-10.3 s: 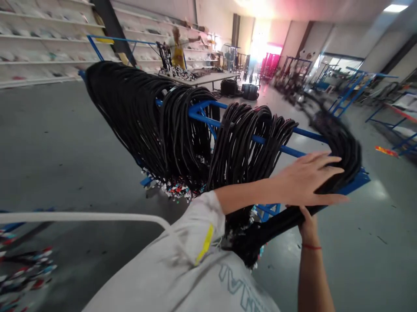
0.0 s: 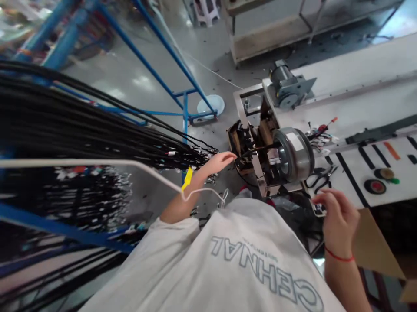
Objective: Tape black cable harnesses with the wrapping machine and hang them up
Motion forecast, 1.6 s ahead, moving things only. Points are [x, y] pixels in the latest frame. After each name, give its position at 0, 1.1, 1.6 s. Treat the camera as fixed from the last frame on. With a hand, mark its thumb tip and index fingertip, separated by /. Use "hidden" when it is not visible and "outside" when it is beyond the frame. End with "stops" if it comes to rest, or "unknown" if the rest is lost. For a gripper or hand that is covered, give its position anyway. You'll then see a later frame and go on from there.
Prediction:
left hand: [234, 158]/[236, 158] [261, 168]/[265, 167] [266, 173]/[269, 169]
right hand: [322, 193]/[317, 191] [272, 181]/[283, 178] [272, 182]/[277, 182]

